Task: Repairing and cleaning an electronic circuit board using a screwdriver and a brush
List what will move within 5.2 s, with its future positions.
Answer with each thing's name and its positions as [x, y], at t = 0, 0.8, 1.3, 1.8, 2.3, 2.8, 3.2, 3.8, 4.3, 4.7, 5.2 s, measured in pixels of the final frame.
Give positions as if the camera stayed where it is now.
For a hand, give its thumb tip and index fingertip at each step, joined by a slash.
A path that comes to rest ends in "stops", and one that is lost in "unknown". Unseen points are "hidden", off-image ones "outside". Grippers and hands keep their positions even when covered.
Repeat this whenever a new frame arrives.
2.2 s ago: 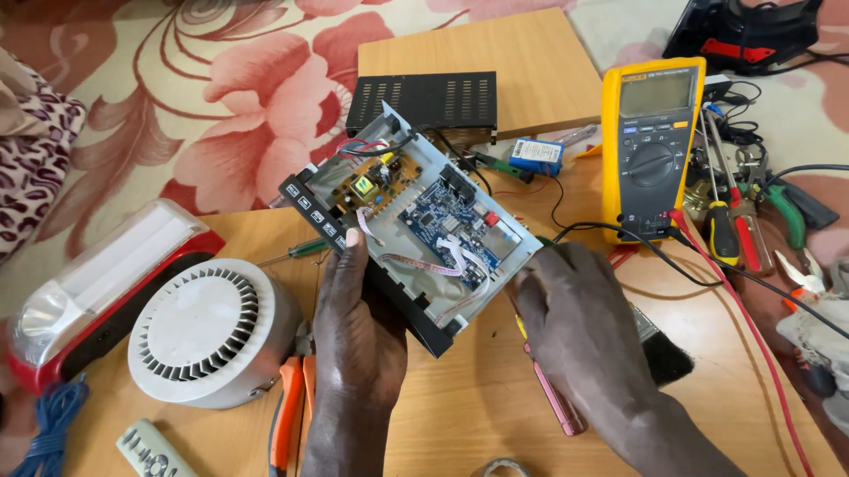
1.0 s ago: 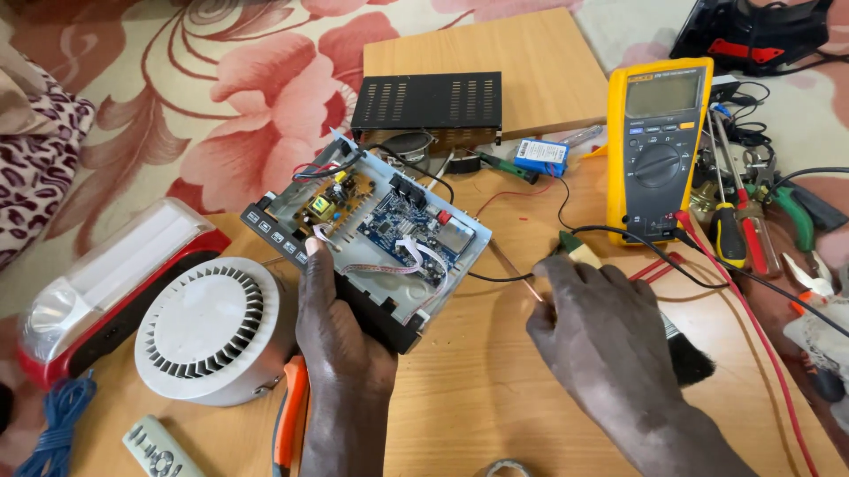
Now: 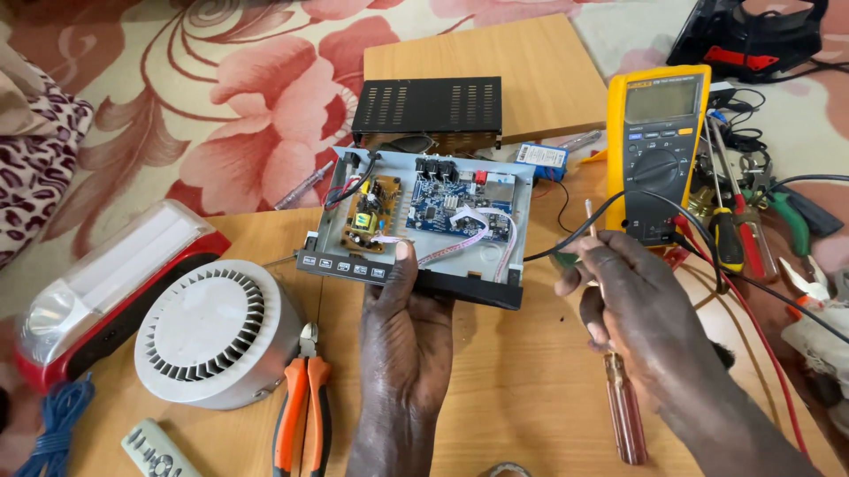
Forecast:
open set-top box with circuit boards: [418, 225] [427, 222] [416, 221] [400, 222] [420, 230] [426, 245] [472, 254] [484, 264] [462, 284] [448, 284] [441, 297]
pink-handled screwdriver: [614, 364] [641, 388] [636, 386] [562, 285] [555, 288] [587, 262] [644, 373] [669, 404] [542, 245] hidden hidden
left hand: [407, 249]/[393, 224] [430, 256]/[399, 227] [422, 252]/[386, 224] [397, 251]/[367, 225] [400, 250]/[396, 232] [366, 253]/[394, 229] [394, 244]/[447, 222] [368, 247]/[430, 232] [330, 237]/[384, 230] [336, 230]/[379, 213] [328, 232]/[325, 193]
right hand: [588, 243]/[570, 256] [571, 250]/[558, 292] [536, 272]/[552, 308] [500, 306]/[500, 248] [503, 323]/[504, 261] [547, 251]/[550, 255] [570, 211]/[597, 264] [548, 247]/[521, 204] [538, 265]/[510, 219] [524, 280]/[515, 237] [510, 292]/[502, 241]

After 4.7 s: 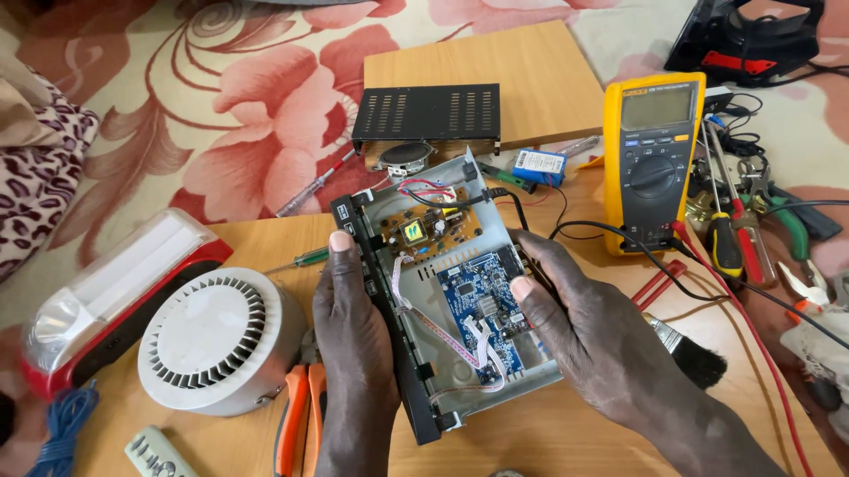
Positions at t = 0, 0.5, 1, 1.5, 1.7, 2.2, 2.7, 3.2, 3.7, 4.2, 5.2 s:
open set-top box with circuit boards: [444, 291] [437, 304] [439, 317] [467, 289] [466, 289] [473, 291] [472, 288] [471, 282] [473, 282] [446, 282] [443, 290]
pink-handled screwdriver: hidden hidden hidden [543, 268] [542, 270] [546, 264] [551, 275] [545, 274] [616, 339] [619, 341] [621, 354]
left hand: [334, 239]/[377, 221] [326, 241]/[323, 202] [325, 245]/[313, 220] [352, 254]/[410, 219] [361, 250]/[423, 217] [373, 247]/[424, 220] [487, 379]/[390, 319] [475, 361]/[409, 311] [480, 357]/[395, 299] [368, 271]/[415, 292] [363, 264]/[417, 256]
right hand: [519, 287]/[511, 243] [506, 298]/[499, 247] [504, 305]/[495, 272] [525, 273]/[534, 276] [520, 274]/[540, 297] [558, 297]/[556, 280] [535, 277]/[552, 299] [533, 277]/[550, 292] [530, 281]/[548, 288] [523, 287]/[540, 288] [512, 294]/[531, 302]

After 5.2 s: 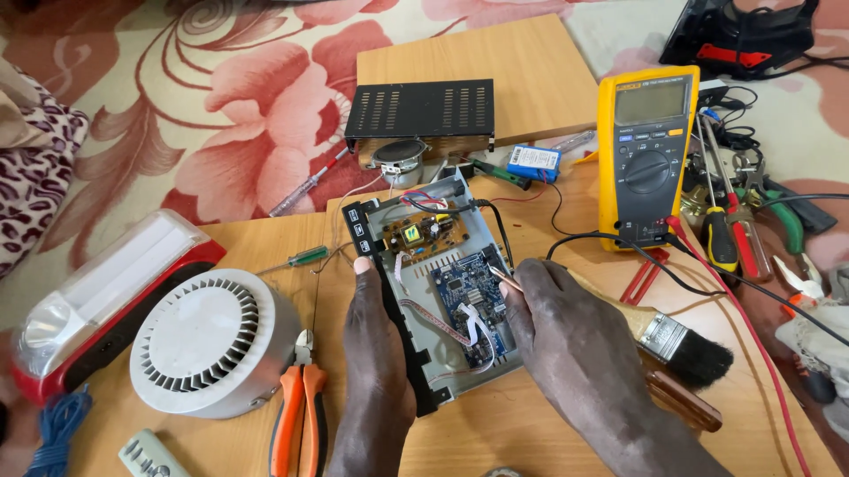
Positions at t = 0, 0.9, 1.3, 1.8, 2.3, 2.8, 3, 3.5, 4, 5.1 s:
open set-top box with circuit boards: [438, 289] [455, 290] [450, 288] [441, 277] [450, 271] stops
pink-handled screwdriver: [617, 351] [706, 321] [599, 315] [648, 260] [642, 352] [633, 353] [638, 340] [640, 334] [667, 208] [584, 229]
small black screw: [371, 381] [371, 381] [371, 381] [371, 381] [371, 381] [371, 381] [371, 381] [371, 381] [369, 380] [440, 331]
left hand: [356, 264]/[411, 254] [390, 261]/[420, 278] [414, 302]/[356, 269] [417, 308]/[352, 269] [422, 271]/[409, 279] [413, 279]/[428, 289] [410, 275]/[428, 289] [362, 352]/[363, 355] [366, 380]/[367, 380] [446, 342]/[430, 294]
right hand: [507, 292]/[527, 299] [617, 240]/[569, 212] [533, 290]/[527, 272] [503, 290]/[480, 310] [501, 276]/[476, 265] [483, 297]/[481, 276] [488, 284]/[489, 274] [497, 277]/[485, 263] [542, 259]/[512, 283] [477, 309]/[460, 284]

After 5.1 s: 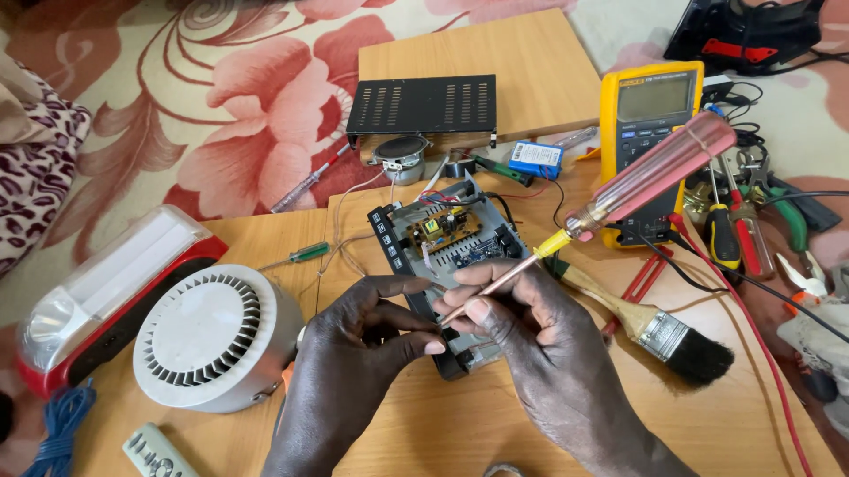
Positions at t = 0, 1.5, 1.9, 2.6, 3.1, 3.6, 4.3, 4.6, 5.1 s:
pink-handled screwdriver: [584, 223] [608, 177] [582, 182] [536, 230] [502, 248] [517, 242] [536, 254] [519, 240] [511, 272]
small black screw: [439, 325] [487, 302] [493, 336] hidden hidden hidden hidden hidden hidden
left hand: [446, 336]/[430, 288] [472, 380]/[479, 356] [477, 377]/[494, 343] [481, 380]/[490, 323] [483, 376]/[493, 330] [481, 378]/[488, 331] [484, 371]/[484, 347] [482, 369]/[489, 343] [482, 370]/[488, 327]
right hand: [476, 303]/[459, 278] [519, 264]/[510, 240] [518, 295]/[505, 256] [492, 322]/[480, 306] [488, 328]/[455, 308] [476, 331]/[490, 321] [484, 328]/[506, 282] [491, 311]/[468, 301] [471, 334]/[471, 318]

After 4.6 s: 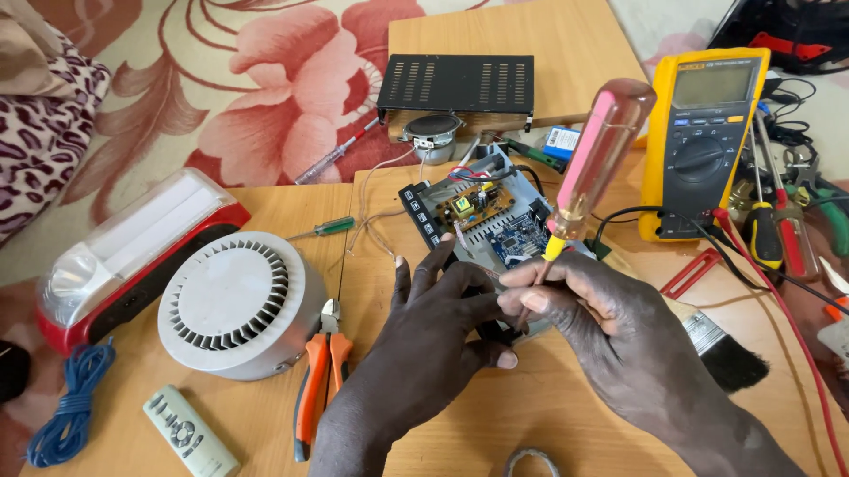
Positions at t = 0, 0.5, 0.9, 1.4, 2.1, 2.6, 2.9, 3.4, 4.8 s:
open set-top box with circuit boards: [487, 238] [485, 239] [485, 240] [489, 238] [509, 237] [502, 254] [475, 246] [510, 224] [511, 233]
pink-handled screwdriver: [568, 223] [555, 255] [533, 250] [561, 213] [464, 259] [537, 228] [547, 272] [522, 243] [469, 282]
left hand: [513, 354]/[520, 329] [513, 355]/[521, 312] [513, 358]/[519, 307] [513, 359]/[519, 330] [383, 221]/[394, 236] [352, 216]/[409, 233] [368, 228]/[392, 221] [454, 258]/[464, 197] [453, 272]/[481, 278]
right hand: [534, 294]/[507, 283] [510, 317]/[509, 301] [508, 317]/[520, 322] [520, 295]/[508, 283] [476, 321]/[497, 304] [530, 305]/[521, 291] [565, 311]/[556, 296] [515, 312]/[522, 261] [483, 344]/[488, 285]

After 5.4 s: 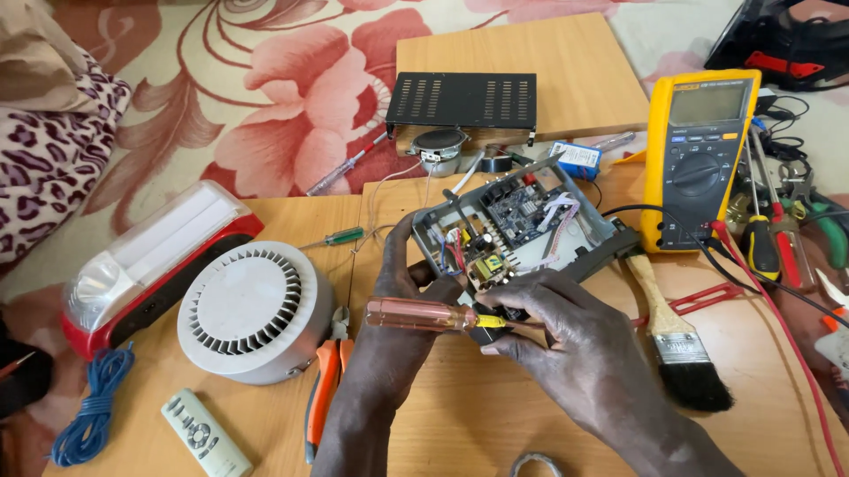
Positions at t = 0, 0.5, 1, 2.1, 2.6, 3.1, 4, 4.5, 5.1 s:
pink-handled screwdriver: [464, 318] [458, 291] [469, 273] [617, 231] [611, 235] [609, 237] [642, 204] [593, 208] [549, 221]
small black screw: [406, 345] [406, 345] [406, 345] [465, 285] [456, 282] [465, 282] [491, 295] [484, 319] [478, 320]
left hand: [461, 275]/[438, 215] [460, 296]/[460, 286] [399, 329]/[401, 340] [456, 289]/[469, 298] [447, 284]/[462, 288] [466, 289]/[476, 274] [525, 363]/[471, 310] [515, 347]/[486, 327] [515, 348]/[483, 324]
right hand: [485, 347]/[484, 295] [495, 321]/[487, 299] [501, 305]/[491, 300] [572, 251]/[567, 234] [562, 259]/[555, 236] [567, 256]/[564, 238] [581, 244]/[566, 222] [539, 262]/[520, 223] [514, 269]/[488, 278]

